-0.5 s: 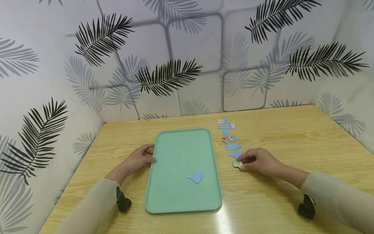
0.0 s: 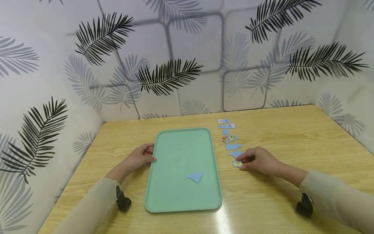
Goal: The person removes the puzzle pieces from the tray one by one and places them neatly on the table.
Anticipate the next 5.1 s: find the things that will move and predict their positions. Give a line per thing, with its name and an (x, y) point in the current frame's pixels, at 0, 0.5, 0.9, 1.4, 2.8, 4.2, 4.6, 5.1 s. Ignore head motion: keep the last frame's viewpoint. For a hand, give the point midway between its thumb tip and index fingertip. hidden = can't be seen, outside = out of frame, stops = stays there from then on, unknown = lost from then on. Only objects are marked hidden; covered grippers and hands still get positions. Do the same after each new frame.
blue triangular puzzle piece: (196, 177) (196, 177) (196, 177) (196, 177) (197, 176) (200, 172) (209, 173) (223, 173)
right hand: (235, 160) (235, 160) (232, 157) (211, 161) (194, 174) (198, 169) (206, 169) (219, 169)

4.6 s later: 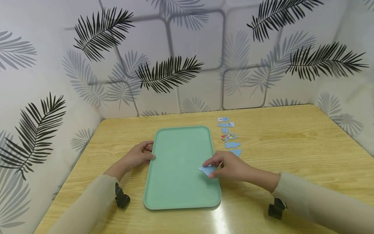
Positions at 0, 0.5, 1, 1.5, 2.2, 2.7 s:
blue triangular puzzle piece: (209, 171) (222, 171) (234, 172) (239, 173) (238, 173) hidden
right hand: (206, 167) (219, 168) (229, 169) (234, 169) (233, 169) unknown

